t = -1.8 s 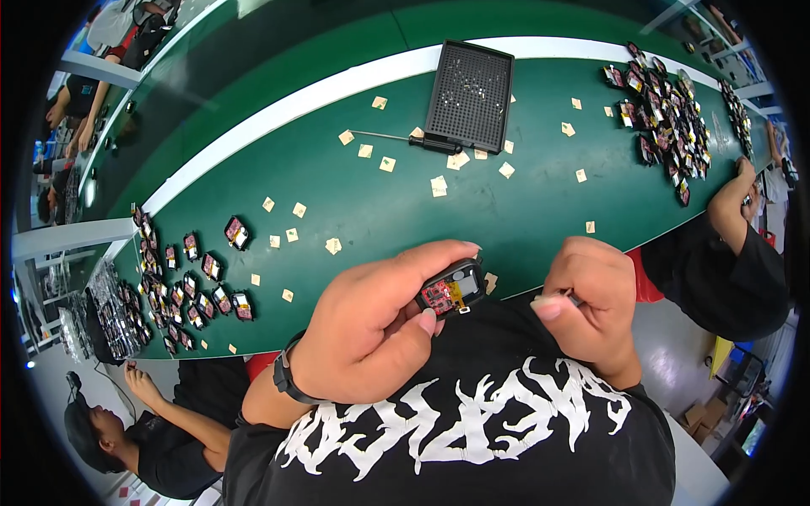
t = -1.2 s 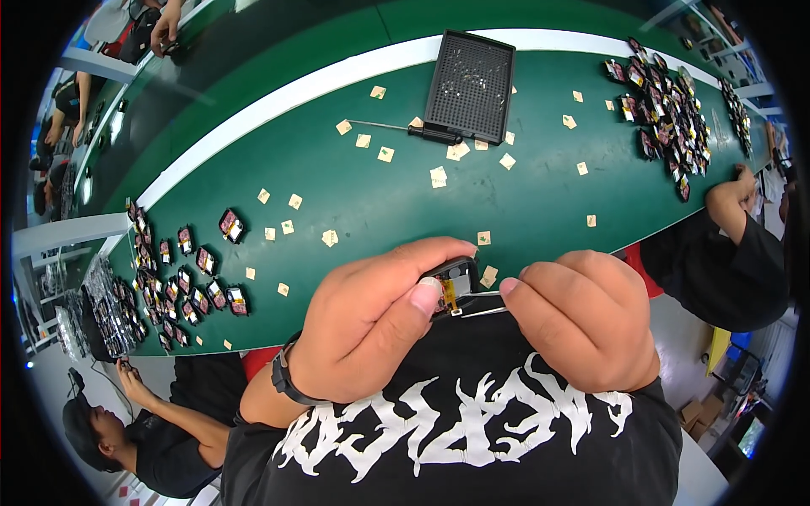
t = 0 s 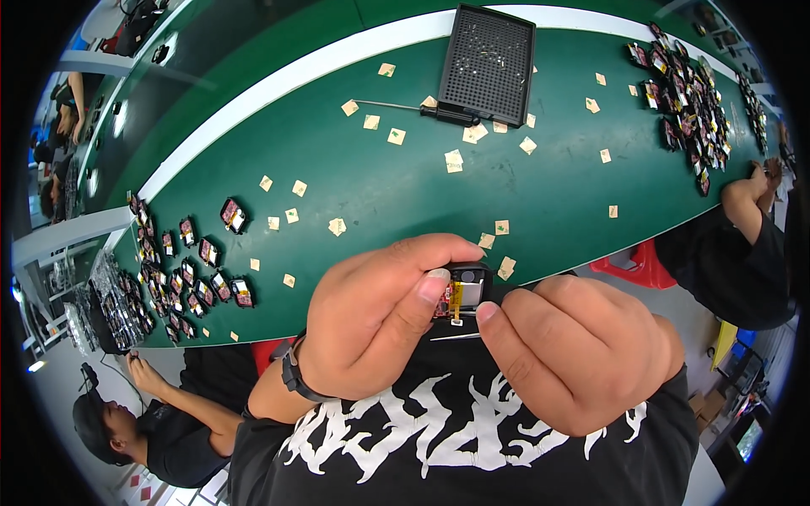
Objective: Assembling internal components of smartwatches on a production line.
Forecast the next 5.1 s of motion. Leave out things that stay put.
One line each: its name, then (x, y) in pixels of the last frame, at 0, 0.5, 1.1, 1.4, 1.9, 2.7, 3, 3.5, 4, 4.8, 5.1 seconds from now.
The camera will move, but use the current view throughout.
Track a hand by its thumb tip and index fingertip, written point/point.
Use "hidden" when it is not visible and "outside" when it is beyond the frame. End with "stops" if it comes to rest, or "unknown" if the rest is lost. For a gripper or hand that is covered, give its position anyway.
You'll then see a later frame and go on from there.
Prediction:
black smartwatch case with red circuit board: (459, 291) (459, 294) (418, 266) (310, 263) (356, 274) (393, 318) (397, 317) (398, 320) (401, 332) (408, 330) (399, 303)
metal tweezers: (478, 324) (476, 332) (495, 302) (633, 204) (609, 231) (425, 341) (422, 337) (434, 341) (432, 353) (435, 349) (484, 319)
left hand: (443, 276)/(465, 250) (437, 278)/(460, 254) (411, 282)/(424, 241) (310, 268)/(311, 239) (351, 294)/(356, 236) (362, 339)/(389, 271) (361, 339)/(392, 268) (362, 340)/(393, 275) (366, 349)/(398, 283) (370, 345)/(415, 286) (396, 314)/(410, 284)
right hand: (517, 343)/(504, 310) (511, 345)/(502, 317) (530, 310)/(525, 289) (619, 216)/(628, 200) (594, 237)/(606, 217) (468, 344)/(444, 324) (466, 344)/(449, 324) (471, 344)/(454, 326) (468, 353)/(454, 341) (471, 360)/(462, 343) (512, 332)/(500, 314)

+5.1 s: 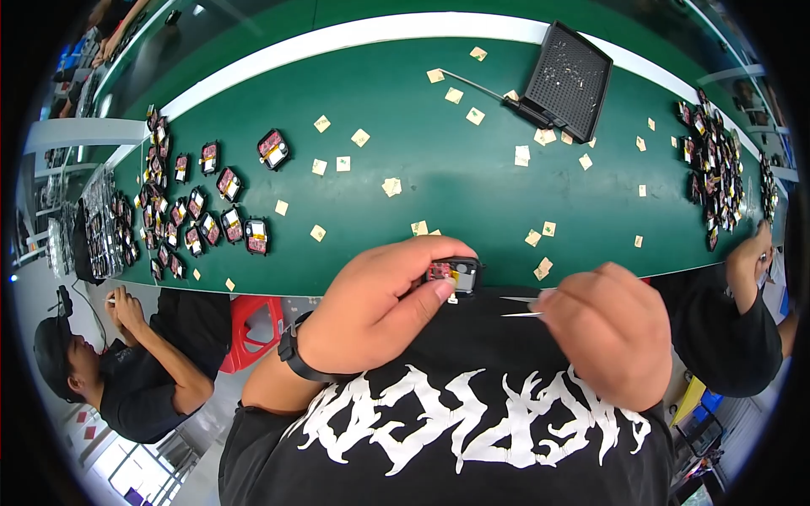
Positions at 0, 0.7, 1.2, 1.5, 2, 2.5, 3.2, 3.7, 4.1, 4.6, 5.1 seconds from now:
black smartwatch case with red circuit board: (452, 276) (455, 292) (465, 306) (465, 303) (474, 309) (477, 308) (477, 314) (473, 310) (347, 251) (272, 204) (278, 204)
metal tweezers: (537, 306) (549, 314) (528, 329) (523, 325) (495, 328) (496, 325) (491, 333) (492, 334) (662, 226) (684, 208) (568, 283)
black smartwatch case with red circuit board: (701, 191) (701, 191) (701, 191) (701, 191) (701, 191) (701, 191) (701, 191) (701, 191) (701, 191) (693, 191) (578, 216)
left hand: (446, 286)/(467, 258) (431, 310)/(463, 259) (423, 315)/(461, 268) (423, 317)/(465, 263) (424, 328)/(476, 273) (424, 322)/(478, 270) (426, 328)/(479, 276) (452, 326)/(490, 283) (346, 258)/(351, 232) (267, 201)/(256, 192) (543, 220)/(555, 188)
right hand: (557, 324)/(557, 302) (552, 316)/(559, 296) (529, 333)/(534, 314) (536, 321)/(539, 306) (517, 339)/(513, 311) (514, 329)/(516, 308) (516, 341)/(513, 321) (523, 350)/(514, 331) (648, 222)/(661, 209) (684, 208)/(690, 197) (571, 264)/(571, 242)

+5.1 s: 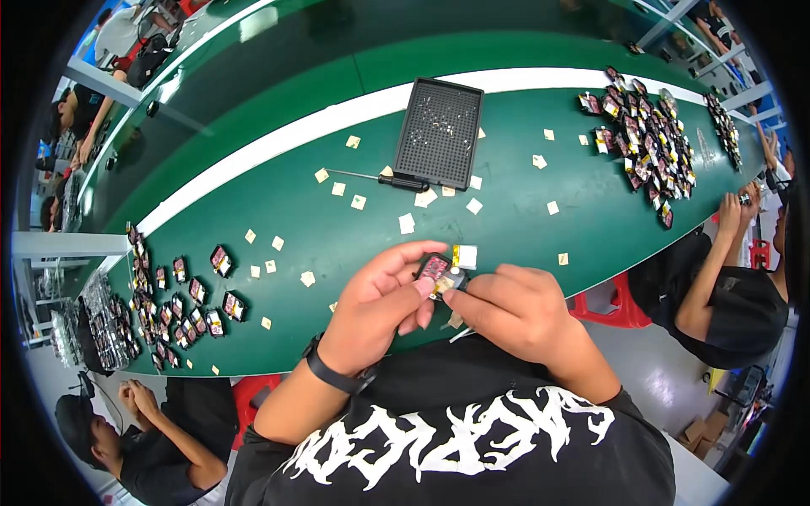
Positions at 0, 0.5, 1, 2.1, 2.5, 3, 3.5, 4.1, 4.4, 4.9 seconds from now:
metal tweezers: (468, 330) (457, 329) (462, 320) (478, 276) (478, 287) (479, 297) (469, 271) (470, 277) (492, 250) (483, 252)
black smartwatch case with red circuit board: (440, 275) (418, 269) (414, 272) (408, 275) (408, 276) (407, 276) (407, 273) (408, 273) (419, 277) (419, 282)
beige adhesive backing square: (444, 283) (427, 271) (429, 273) (456, 276) (466, 278) (454, 303) (457, 269) (458, 266) hidden hidden
left hand: (426, 282)/(441, 246) (413, 274)/(410, 260) (412, 279)/(409, 261) (419, 279)/(415, 266) (424, 282)/(417, 271) (427, 280)/(417, 272) (426, 276)/(418, 270) (431, 284)/(422, 271) (425, 290)/(425, 273) (433, 292)/(434, 270)
right hand: (473, 311)/(456, 294) (439, 309)/(453, 305) (434, 299)/(461, 299) (449, 282)/(452, 272) (462, 281)/(447, 259) (462, 294)/(442, 271) (441, 282)/(441, 270) (443, 279)/(443, 272) (450, 269)/(459, 264) (448, 271)/(451, 264)

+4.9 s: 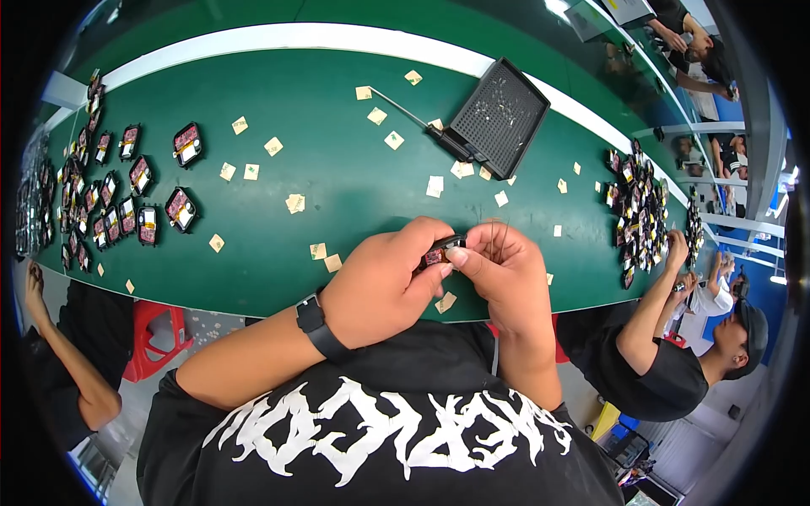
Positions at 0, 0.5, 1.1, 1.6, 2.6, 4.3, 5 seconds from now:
metal tweezers: (499, 244) (568, 246) hidden hidden (461, 338) (427, 327) (426, 334)
black smartwatch case with red circuit board: (443, 252) (439, 255) (426, 302) (382, 280) (400, 267) (410, 305) (414, 309)
black smartwatch case with red circuit board: (613, 196) (613, 196) (607, 192) (603, 188) (473, 262) stops
left hand: (435, 266)/(444, 244) (432, 270)/(449, 245) (384, 322)/(434, 279) (358, 301)/(398, 255) (386, 271)/(412, 244) (398, 293)/(418, 285) (402, 295)/(420, 290)
right hand: (455, 250)/(459, 244) (559, 240)/(557, 237) (600, 196)/(601, 177) (606, 189)/(609, 178) (461, 303)/(470, 297) (449, 340)/(447, 319) (446, 348)/(446, 323)

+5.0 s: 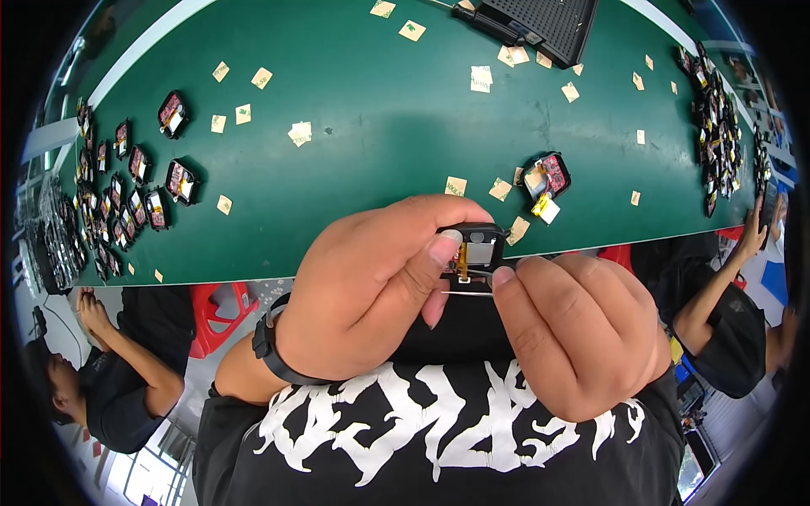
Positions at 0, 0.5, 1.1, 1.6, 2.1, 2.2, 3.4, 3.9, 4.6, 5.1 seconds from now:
metal tweezers: (489, 283) (481, 293) (488, 278) (487, 279) (472, 288) (470, 290) (472, 302) (472, 296) (487, 307) (481, 297)
black smartwatch case with red circuit board: (470, 250) (468, 258) (449, 250) (444, 257) (447, 263) (447, 265) (444, 277) (440, 275) (440, 279) (442, 281)
left hand: (448, 233)/(476, 221) (450, 235)/(477, 231) (433, 258)/(456, 222) (400, 274)/(453, 221) (402, 276)/(458, 225) (401, 277)/(460, 227) (419, 306)/(461, 246) (416, 298)/(452, 244) (416, 303)/(452, 247) (418, 307)/(456, 248)
right hand: (517, 299)/(515, 268) (516, 315)/(507, 281) (517, 295)/(511, 262) (514, 303)/(510, 265) (501, 307)/(490, 273) (501, 312)/(490, 277) (506, 319)/(496, 288) (484, 309)/(484, 286) (518, 319)/(511, 294) (511, 323)/(505, 290)

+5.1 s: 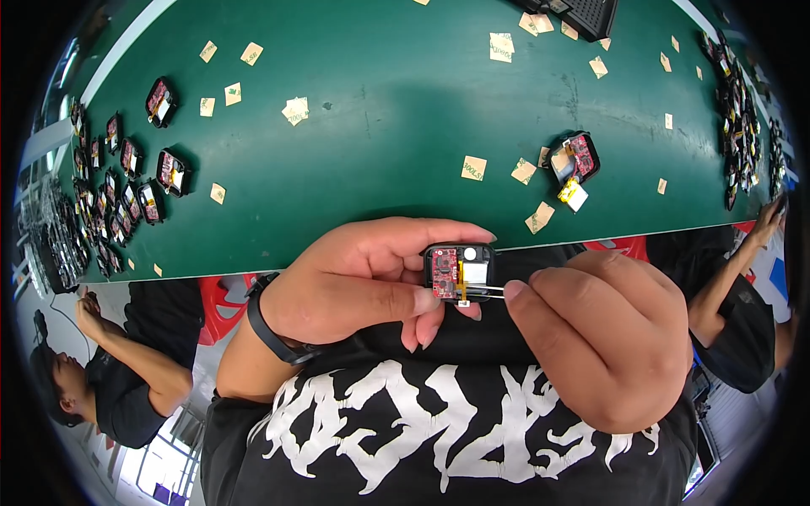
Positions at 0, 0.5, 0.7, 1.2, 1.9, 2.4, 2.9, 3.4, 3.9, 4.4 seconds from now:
metal tweezers: (502, 292) (486, 293) (483, 293) (482, 293) (481, 296) (477, 296) (479, 295) (479, 300) (480, 304) (504, 306)
left hand: (433, 301)/(475, 234) (439, 304)/(479, 238) (439, 306)/(480, 240) (441, 306)/(481, 240) (436, 307)/(485, 240) (447, 292)/(483, 247) (436, 259)/(475, 241) (443, 265)/(479, 248) (449, 294)/(483, 259) (441, 286)/(481, 244)
right hand: (534, 321)/(530, 287) (521, 321)/(514, 296) (519, 319)/(509, 296) (531, 331)/(510, 302) (526, 321)/(524, 315) (518, 322)/(517, 315) (509, 313)/(511, 294) (512, 318)/(507, 302) (508, 331)/(504, 323) (534, 332)/(531, 300)

